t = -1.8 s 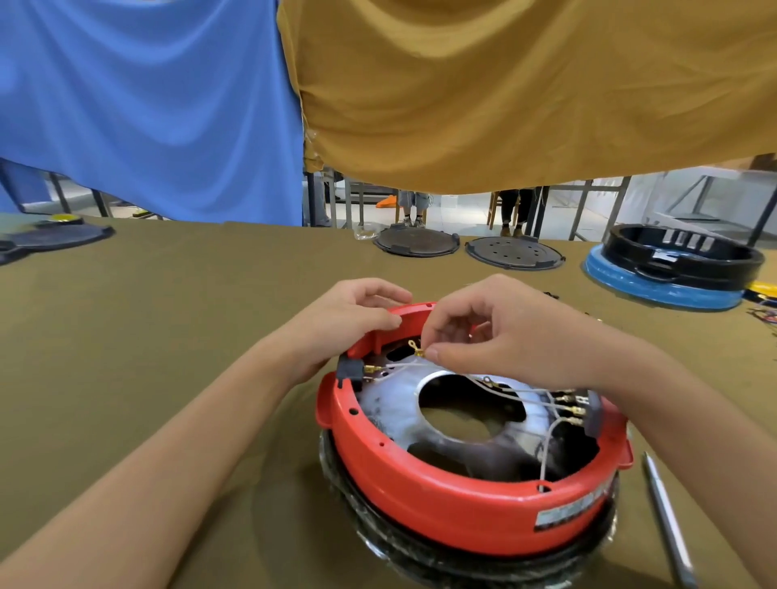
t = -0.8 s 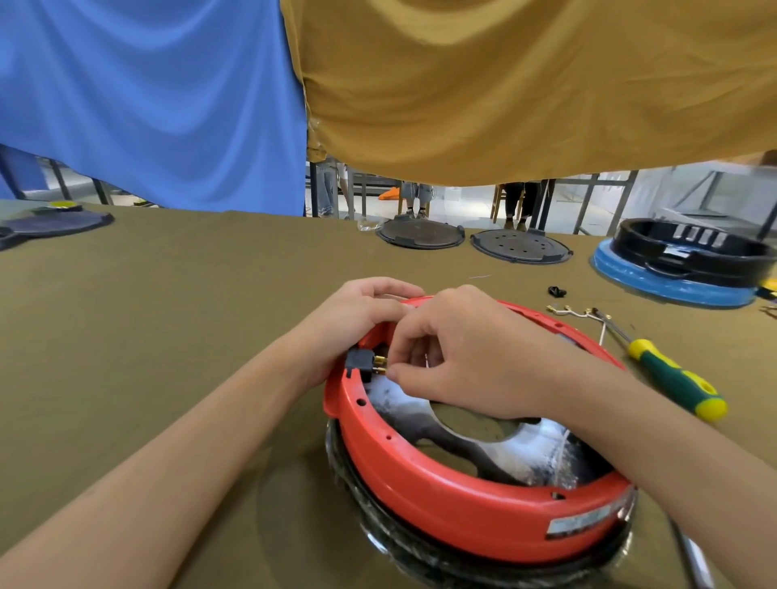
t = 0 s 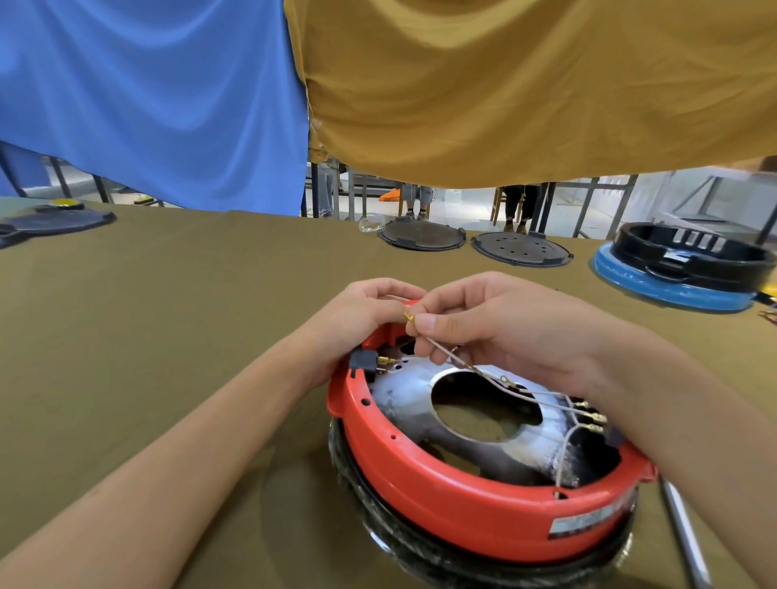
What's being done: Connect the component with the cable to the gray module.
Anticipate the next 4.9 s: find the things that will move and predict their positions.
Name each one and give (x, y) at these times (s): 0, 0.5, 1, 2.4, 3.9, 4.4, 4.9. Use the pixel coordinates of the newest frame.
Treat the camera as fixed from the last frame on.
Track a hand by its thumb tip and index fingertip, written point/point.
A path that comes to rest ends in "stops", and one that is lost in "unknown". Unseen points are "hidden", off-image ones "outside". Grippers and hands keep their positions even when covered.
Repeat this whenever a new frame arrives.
round red appliance housing: (483, 437) (483, 437) (478, 428) (485, 429) (488, 428) (482, 427) (464, 428)
long white wire with brass spade terminal: (488, 378) (497, 377) (500, 375) (397, 356) (391, 356) (486, 419) (486, 419)
left hand: (418, 317)/(428, 303) (410, 324)/(433, 305) (406, 316)/(420, 291) (408, 320)/(431, 301) (412, 318)/(431, 301) (403, 321)/(428, 299) (395, 316)/(421, 301)
right hand: (410, 331)/(404, 342) (413, 322)/(412, 334) (425, 318)/(423, 331) (409, 349)/(399, 365) (402, 358)/(396, 369) (419, 305)/(422, 319) (530, 331)/(532, 326)

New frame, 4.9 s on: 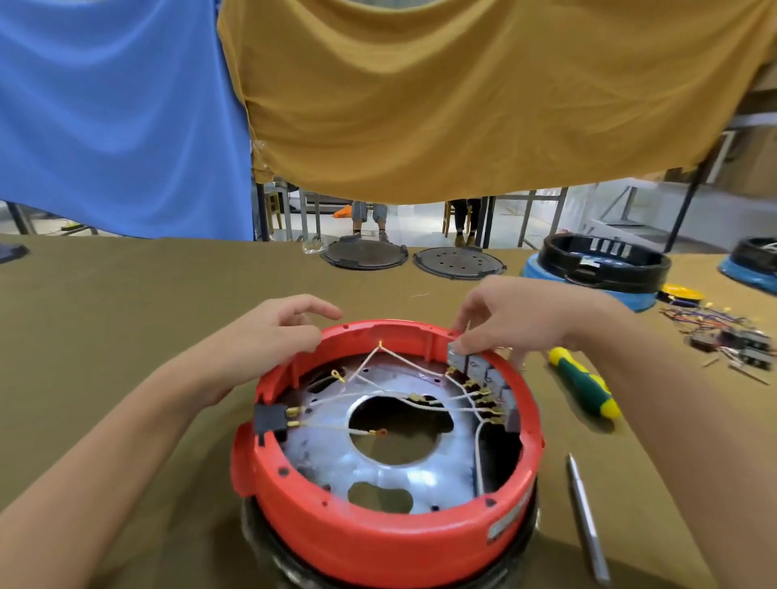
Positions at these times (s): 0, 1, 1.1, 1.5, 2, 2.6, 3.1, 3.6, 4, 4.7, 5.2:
round red appliance housing: (391, 449) (403, 470) (403, 471) (404, 473) (393, 473) (407, 465) stops
white jumper wire with two spade terminals: hidden hidden hidden hidden (497, 346) (504, 298) (396, 329) (396, 337) (401, 339) (396, 332) (402, 337)
left hand: (320, 343)/(348, 325) (336, 364)/(369, 355) (336, 366)/(371, 357) (331, 367)/(368, 354) (343, 373)/(380, 349) (350, 366)/(378, 343) (374, 330)/(376, 324) (370, 328)/(377, 330) (376, 333)/(380, 310) (375, 327)/(377, 329) (373, 341)/(377, 344)
right hand: (452, 347)/(455, 341) (428, 364)/(410, 343) (431, 363)/(410, 343) (424, 359)/(407, 333) (498, 344)/(503, 342) (510, 289)/(503, 286) (399, 317)/(392, 323) (392, 326)/(392, 339) (397, 328)/(396, 338) (399, 332)/(397, 333) (397, 340)/(393, 343)

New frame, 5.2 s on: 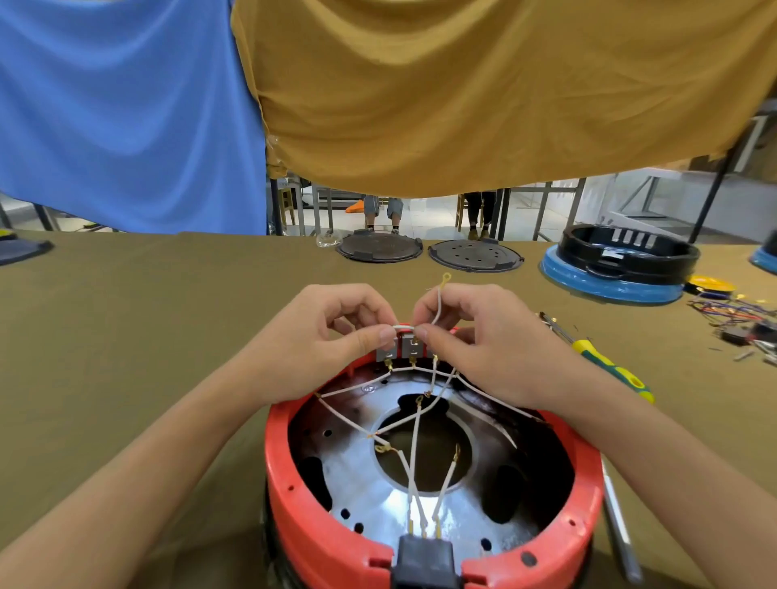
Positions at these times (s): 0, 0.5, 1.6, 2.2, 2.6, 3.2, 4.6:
white jumper wire with two spade terminals: (425, 325) (424, 325) (411, 367) (394, 366) (392, 367) (391, 367) (410, 366)
left hand: (392, 331)/(396, 334) (397, 328)/(397, 330) (372, 354)/(390, 327) (379, 361)/(391, 325) (379, 360)/(391, 324) (388, 359)/(393, 325) (397, 371)/(404, 369)
right hand: (416, 330)/(413, 333) (407, 327)/(403, 332) (404, 365)/(404, 374) (390, 360)/(393, 377) (386, 365)/(391, 382) (380, 356)/(389, 371) (418, 360)/(419, 370)

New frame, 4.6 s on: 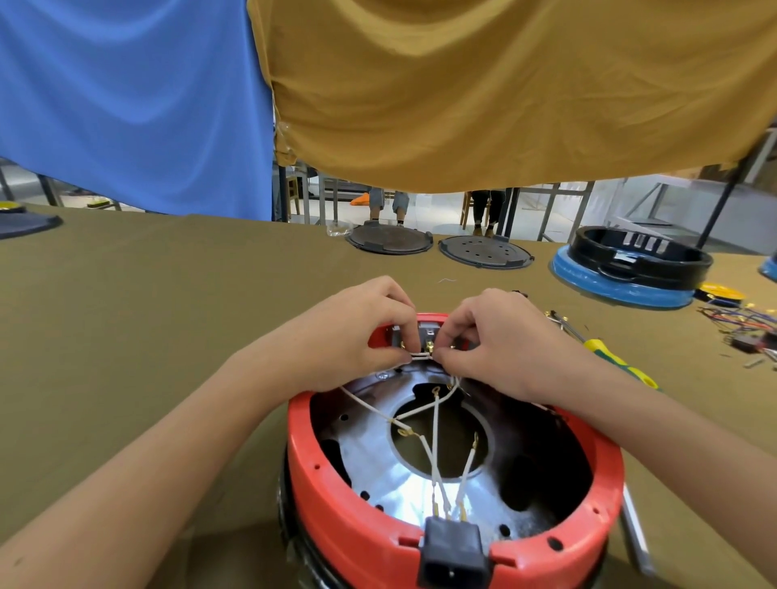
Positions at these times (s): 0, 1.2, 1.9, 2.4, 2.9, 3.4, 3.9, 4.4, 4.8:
round red appliance housing: (452, 449) (453, 450) (453, 450) (449, 449) (447, 447) (448, 439) (468, 429) (469, 428) (475, 425)
white jumper wire with two spade terminals: (427, 355) (425, 353) (426, 354) (430, 353) (432, 352) (452, 346) stops
white jumper wire with four spade terminals: (555, 317) (555, 317) (555, 317) (555, 317) (555, 317) (555, 317) (549, 321) (586, 257) (648, 209)
left hand: (413, 359)/(422, 357) (405, 345)/(425, 317) (404, 344)/(424, 319) (402, 340)/(420, 317) (401, 333)/(419, 317) (379, 329)/(410, 309) (391, 324)/(408, 308) (387, 327)/(417, 314) (398, 325)/(422, 318)
right hand: (435, 350)/(436, 360) (424, 348)/(415, 324) (426, 344)/(417, 327) (431, 333)/(415, 321) (430, 331)/(417, 318) (548, 318)/(531, 305) (542, 323)/(542, 325) (531, 249)/(519, 257) (506, 245)/(492, 252)

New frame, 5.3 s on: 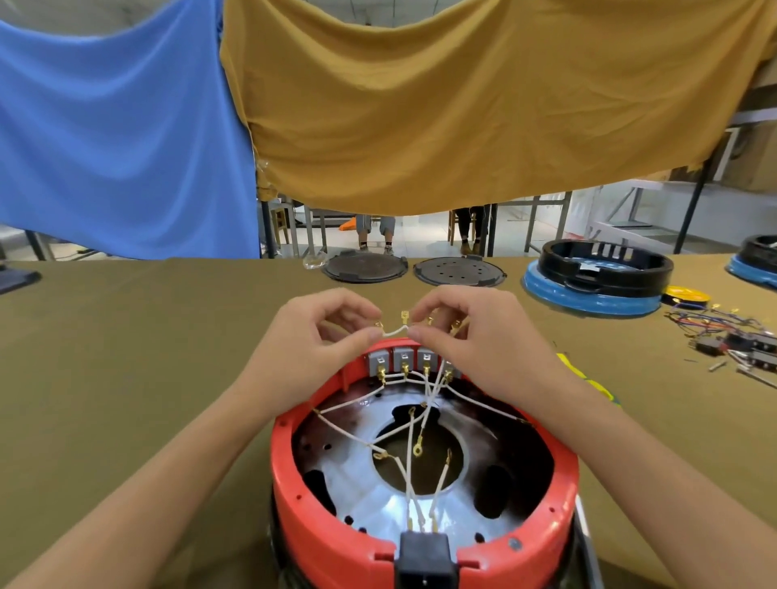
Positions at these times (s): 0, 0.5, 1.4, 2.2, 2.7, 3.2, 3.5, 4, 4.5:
white jumper wire with four spade terminals: (425, 333) (396, 351) (402, 353) (389, 372) (382, 378) (369, 385) stops
left hand: (377, 329)/(378, 315) (383, 343)/(382, 319) (381, 350)/(390, 342) (389, 356)/(389, 345) (359, 349)/(376, 333) (382, 374)/(381, 357) (388, 372)/(386, 360) (382, 371)/(383, 360) (380, 369)/(380, 352)
right hand: (407, 326)/(410, 322) (399, 342)/(397, 307) (414, 332)/(409, 320) (396, 358)/(397, 359) (398, 351)/(391, 354) (393, 368)/(383, 370) (391, 370)/(381, 373) stops

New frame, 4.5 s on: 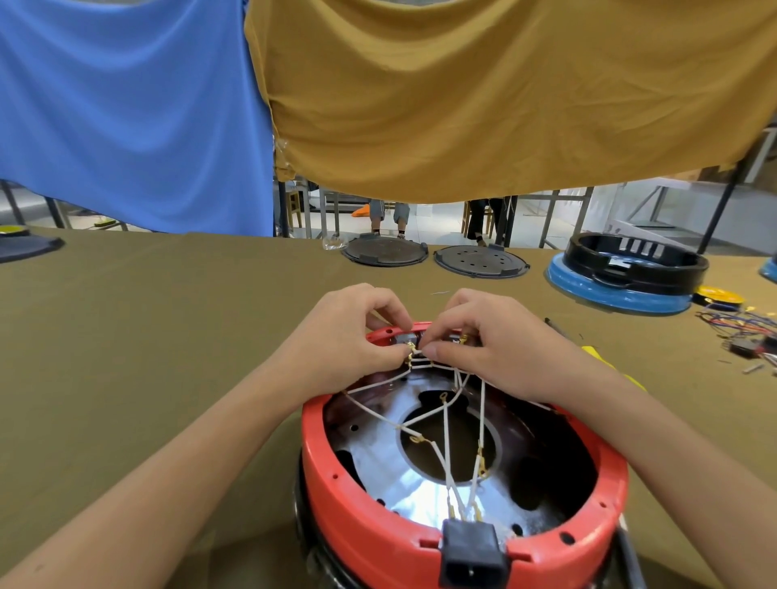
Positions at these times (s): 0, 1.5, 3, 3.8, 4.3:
left hand: (410, 349)/(411, 332) (409, 354)/(425, 340) (423, 359)/(421, 363) (421, 358)/(418, 361) (428, 354)/(426, 352)
right hand: (417, 348)/(413, 350) (427, 356)/(439, 336) (426, 360)/(431, 354) (426, 355)/(425, 353) (427, 352)/(436, 360)

